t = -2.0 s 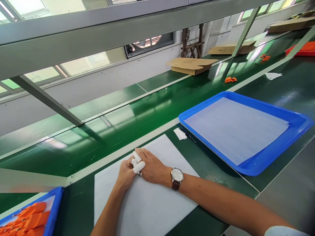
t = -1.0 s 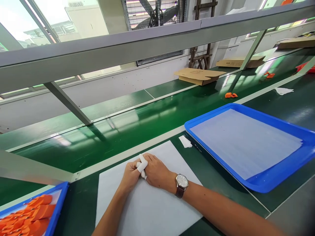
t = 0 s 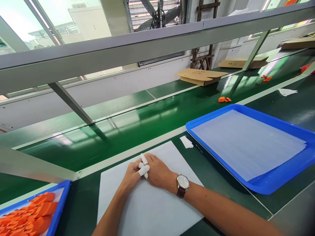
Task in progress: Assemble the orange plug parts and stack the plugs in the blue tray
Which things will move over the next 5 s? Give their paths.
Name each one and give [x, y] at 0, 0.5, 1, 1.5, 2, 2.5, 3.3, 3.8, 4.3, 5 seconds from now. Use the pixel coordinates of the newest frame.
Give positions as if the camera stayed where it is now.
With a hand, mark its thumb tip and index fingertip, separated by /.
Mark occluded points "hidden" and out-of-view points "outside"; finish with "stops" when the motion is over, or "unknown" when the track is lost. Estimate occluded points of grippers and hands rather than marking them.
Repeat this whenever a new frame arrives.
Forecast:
left hand: [149, 167]/[146, 177] [150, 167]/[144, 174] [146, 162]/[141, 173] [145, 162]/[143, 172] [147, 162]/[146, 170] [146, 162]/[147, 171] [147, 161]/[145, 171] [148, 161]/[145, 171] [146, 162]/[144, 171] [143, 158]/[149, 163]

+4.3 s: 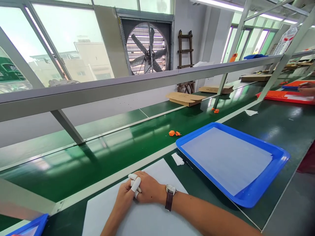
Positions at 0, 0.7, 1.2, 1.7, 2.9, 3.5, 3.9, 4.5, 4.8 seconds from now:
orange plug with cover: [174, 133] [174, 133] [174, 133] [171, 137] [123, 202] [121, 203] [124, 203] [128, 203] [128, 202]
left hand: [140, 182]/[137, 193] [136, 178]/[142, 184] [146, 146]/[145, 147] [165, 137]/[162, 134] [126, 203]/[124, 199] [126, 201]/[124, 196] [131, 209]/[129, 191] [133, 207]/[132, 193] [134, 207]/[133, 193]
right hand: [137, 193]/[132, 186] [142, 174]/[139, 177] [146, 176]/[144, 176] [149, 178]/[147, 178] [133, 199]/[130, 193] [133, 200]/[131, 196] [134, 199]/[132, 197] [136, 201]/[134, 202] [136, 201]/[134, 202]

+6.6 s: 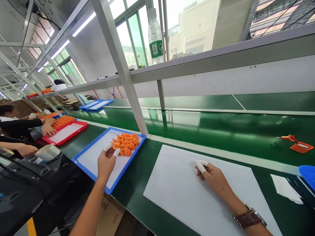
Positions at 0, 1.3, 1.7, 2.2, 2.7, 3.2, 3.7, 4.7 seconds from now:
orange plug with cover: [298, 145] [298, 145] [272, 149] [242, 154] [197, 163] [194, 159] stops
left hand: [119, 149]/[114, 145] [243, 154]/[247, 147] unknown
right hand: [199, 167]/[196, 167] [203, 166]/[207, 169] unknown

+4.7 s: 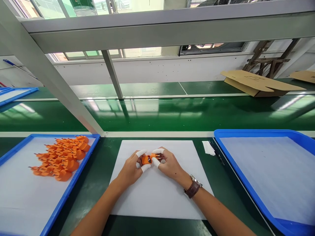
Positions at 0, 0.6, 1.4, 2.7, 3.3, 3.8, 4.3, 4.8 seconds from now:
orange plug with cover: [150, 159] [149, 160] [147, 155] [37, 189] hidden hidden hidden hidden
left hand: [148, 164]/[150, 154] [149, 165]/[152, 156] [148, 162]/[149, 151] [49, 191]/[41, 181] [117, 164]/[119, 154] [151, 158]/[159, 149] [156, 169]/[163, 159] [158, 167]/[164, 155]
right hand: [156, 159]/[152, 155] [155, 163]/[148, 158] [159, 148]/[155, 153] [155, 166]/[149, 164] [154, 165]/[149, 165] [156, 166]/[153, 165] stops

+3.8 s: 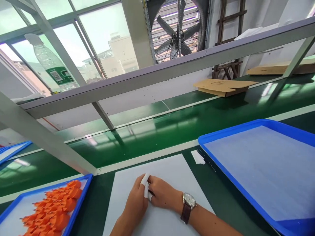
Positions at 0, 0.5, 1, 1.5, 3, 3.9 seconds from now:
left hand: [144, 186]/[149, 174] [149, 199]/[152, 185] [151, 195]/[153, 180] [151, 192]/[155, 178] unknown
right hand: [151, 195]/[147, 195] [150, 195]/[146, 194] [151, 195]/[146, 192] [151, 194]/[144, 190] [181, 157]/[178, 226] unknown

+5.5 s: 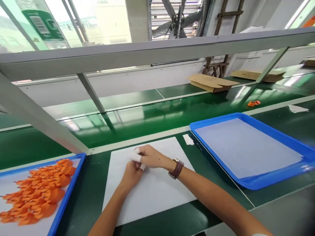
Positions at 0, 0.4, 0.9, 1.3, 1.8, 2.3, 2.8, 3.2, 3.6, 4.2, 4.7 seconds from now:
right hand: [130, 162]/[135, 164] [147, 147]/[145, 148] [146, 157]/[142, 154] [147, 155]/[144, 153] [147, 155]/[142, 152] [145, 154]/[142, 153] [147, 163]/[141, 161] [148, 165]/[140, 163] [146, 164]/[140, 161] [145, 163]/[141, 160] [144, 159]/[140, 158]

